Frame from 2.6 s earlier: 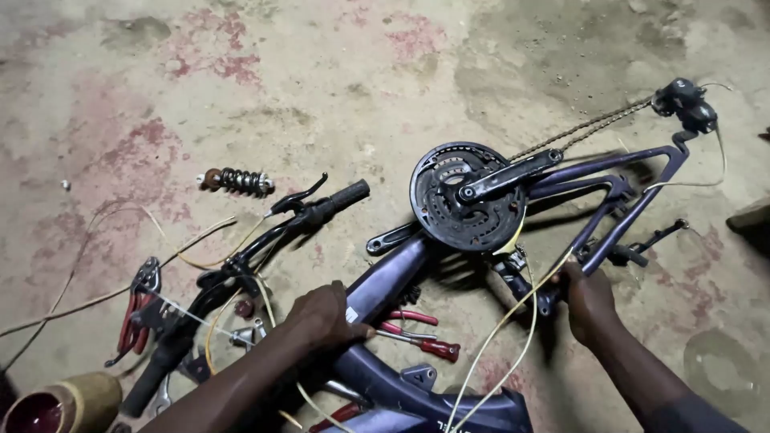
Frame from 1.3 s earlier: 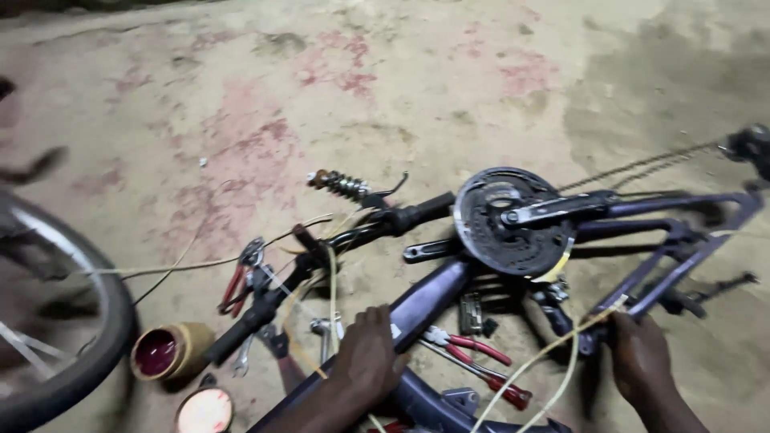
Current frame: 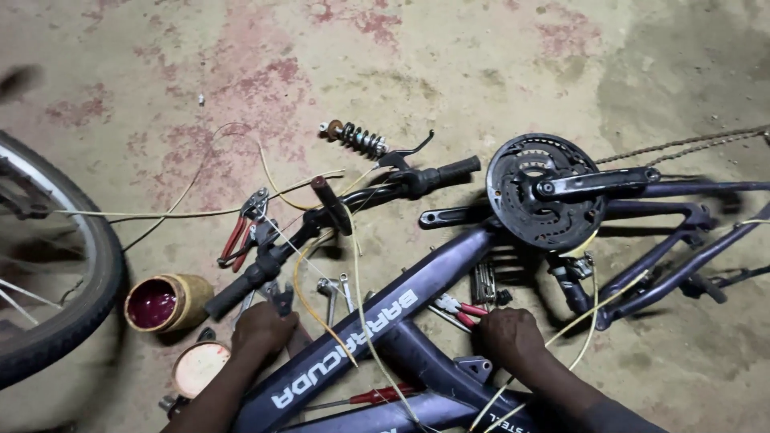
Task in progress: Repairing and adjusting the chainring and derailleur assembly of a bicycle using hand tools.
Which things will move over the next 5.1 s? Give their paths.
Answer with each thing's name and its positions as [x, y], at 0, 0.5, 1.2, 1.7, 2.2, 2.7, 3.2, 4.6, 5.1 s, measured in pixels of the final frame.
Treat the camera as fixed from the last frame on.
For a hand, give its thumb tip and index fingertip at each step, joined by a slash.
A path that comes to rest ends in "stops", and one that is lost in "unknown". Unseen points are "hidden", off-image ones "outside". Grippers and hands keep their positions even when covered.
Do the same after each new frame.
red-handled screwdriver: [479, 333] [516, 336] [719, 293] [691, 248] [669, 229] [628, 206] [613, 219] [612, 220] [596, 238]
left hand: [292, 318]/[276, 324] [282, 268]/[274, 273] [516, 232]/[490, 231] [513, 233]/[495, 226] [513, 235]/[492, 229] [514, 234]/[491, 233] [506, 234]/[494, 234] [527, 244]/[529, 243] [538, 247]/[540, 236]
right hand: [484, 330]/[494, 334] [525, 351]/[523, 333] [733, 338]/[719, 313] [681, 285]/[682, 270] [664, 246]/[676, 237] [612, 227]/[635, 231] [620, 231]/[635, 247] [647, 234]/[647, 238] [626, 247]/[607, 263]

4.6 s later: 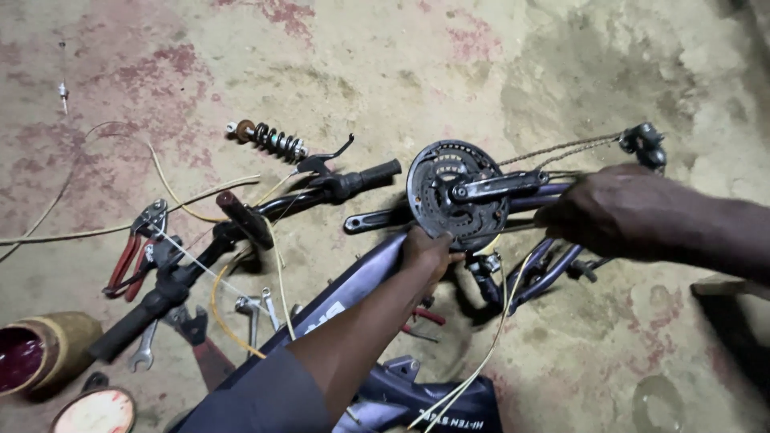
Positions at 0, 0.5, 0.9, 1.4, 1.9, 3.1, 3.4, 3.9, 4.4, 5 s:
red-handled screwdriver: [534, 225] [527, 246] [522, 242] [524, 246] [507, 243] [529, 228] [529, 228] [545, 220] [544, 240] [548, 225]
right hand: [556, 230]/[555, 232] [540, 243]/[523, 257] [535, 249]/[520, 262] [543, 251]/[536, 264] [536, 260]/[538, 260] [538, 225]/[571, 252] [548, 230]/[586, 246] [576, 186]/[603, 192] [569, 234]/[579, 234] [629, 201]/[616, 209]

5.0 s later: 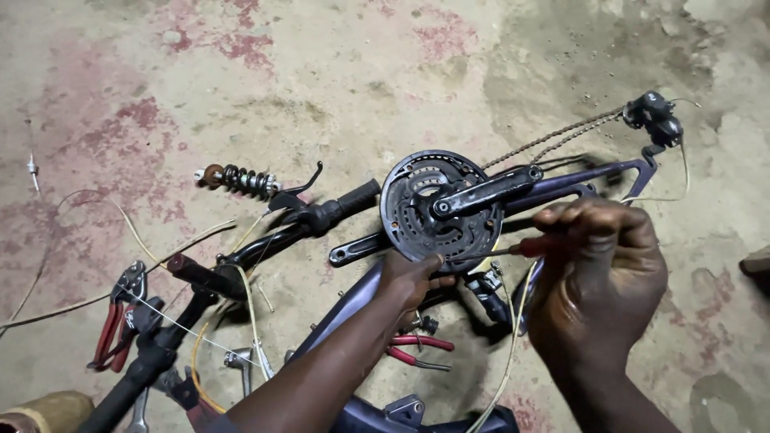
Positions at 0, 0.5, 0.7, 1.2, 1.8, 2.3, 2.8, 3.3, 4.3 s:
red-handled screwdriver: [514, 250] [530, 244] [540, 239] [546, 224] [531, 244] [529, 248] [538, 254] [524, 239] [516, 227]
left hand: [440, 257]/[440, 247] [438, 258]/[436, 242] [441, 258]/[439, 245] [438, 256]/[436, 242] [441, 258]/[440, 247] [440, 257]/[439, 245] [446, 292]/[431, 302] [499, 251]/[515, 242] [484, 244]/[495, 235]
right hand: [603, 217]/[594, 223] [636, 202]/[604, 211] [668, 194]/[607, 211] [614, 211]/[575, 180] [578, 207]/[550, 205] [618, 235]/[572, 226] [596, 236]/[590, 236] [640, 251]/[556, 193] [538, 249]/[550, 175]

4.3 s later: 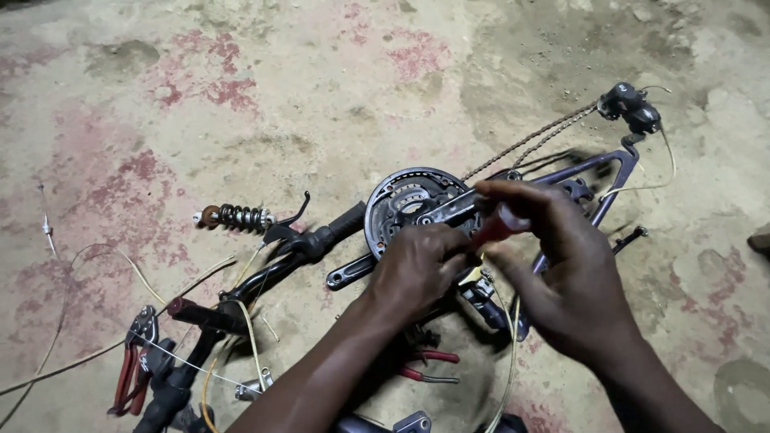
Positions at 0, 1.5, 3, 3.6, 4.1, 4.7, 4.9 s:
purple bicycle frame with crankset: [421, 255] [426, 257] [428, 272] [444, 256] [442, 256] [426, 265] [426, 265]
red-handled screwdriver: [479, 238] [452, 229] [400, 237] [401, 231] [397, 233] [414, 228] [409, 220]
left hand: [459, 256]/[468, 246] [383, 245]/[386, 253] [369, 250]/[354, 243] [397, 248]/[393, 247] [393, 248]/[391, 246] [412, 243]/[417, 234] [404, 235]/[416, 232]
right hand: [490, 261]/[488, 187] [468, 212]/[474, 195] [400, 230]/[436, 230] [409, 230]/[432, 232] [420, 226]/[433, 233] [422, 261]/[450, 234] [388, 236]/[433, 252]

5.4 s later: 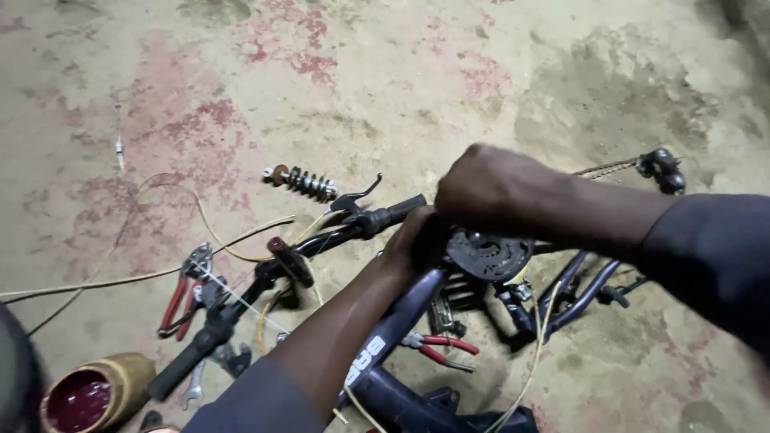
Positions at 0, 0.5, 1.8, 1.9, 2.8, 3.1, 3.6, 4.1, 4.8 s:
red-handled screwdriver: [488, 214] [493, 216] [501, 216] [505, 216] [514, 196] [518, 189] [505, 195] stops
left hand: [454, 223]/[455, 234] [467, 231]/[469, 227] [467, 222]/[473, 231] [474, 224]/[469, 230] [496, 227]/[489, 230] [483, 219]/[480, 217] [479, 210]/[474, 216] [471, 223]/[477, 224] [471, 225]/[466, 221]
right hand: [461, 214]/[476, 217] [512, 216]/[531, 225] [554, 156]/[517, 170] [569, 176]/[558, 166] [552, 161]/[534, 197] [524, 178]/[548, 150] [500, 215]/[529, 187] [506, 214]/[512, 198] [520, 203]/[533, 184]

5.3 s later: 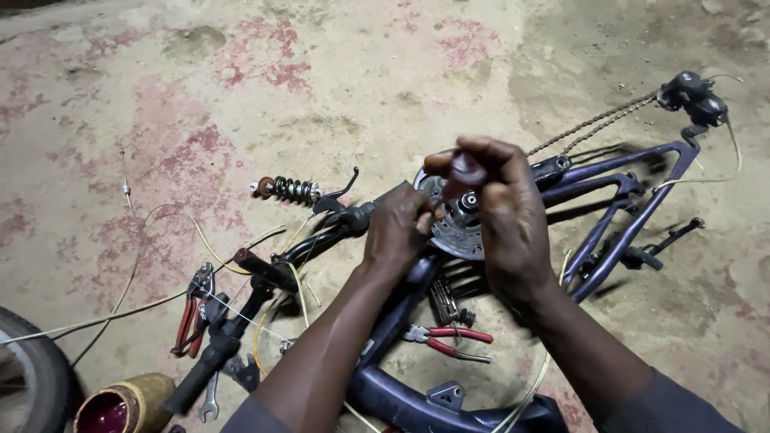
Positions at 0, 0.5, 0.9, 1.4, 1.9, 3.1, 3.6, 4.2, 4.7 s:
red-handled screwdriver: [450, 192] [492, 200] [589, 188] [591, 198] [577, 149] [575, 153] [578, 192] stops
left hand: [429, 218]/[428, 214] [415, 229]/[414, 202] [424, 230]/[416, 218] [488, 283]/[478, 237] [480, 271]/[483, 241] [467, 278]/[492, 246] [458, 277]/[493, 246] stops
right hand: [493, 179]/[460, 142] [567, 140]/[539, 167] [690, 113]/[656, 154] [704, 125]/[646, 168] [572, 134]/[575, 146] [584, 187]/[594, 194] [599, 197]/[600, 198] [592, 194]/[591, 196] [591, 198]/[600, 203]

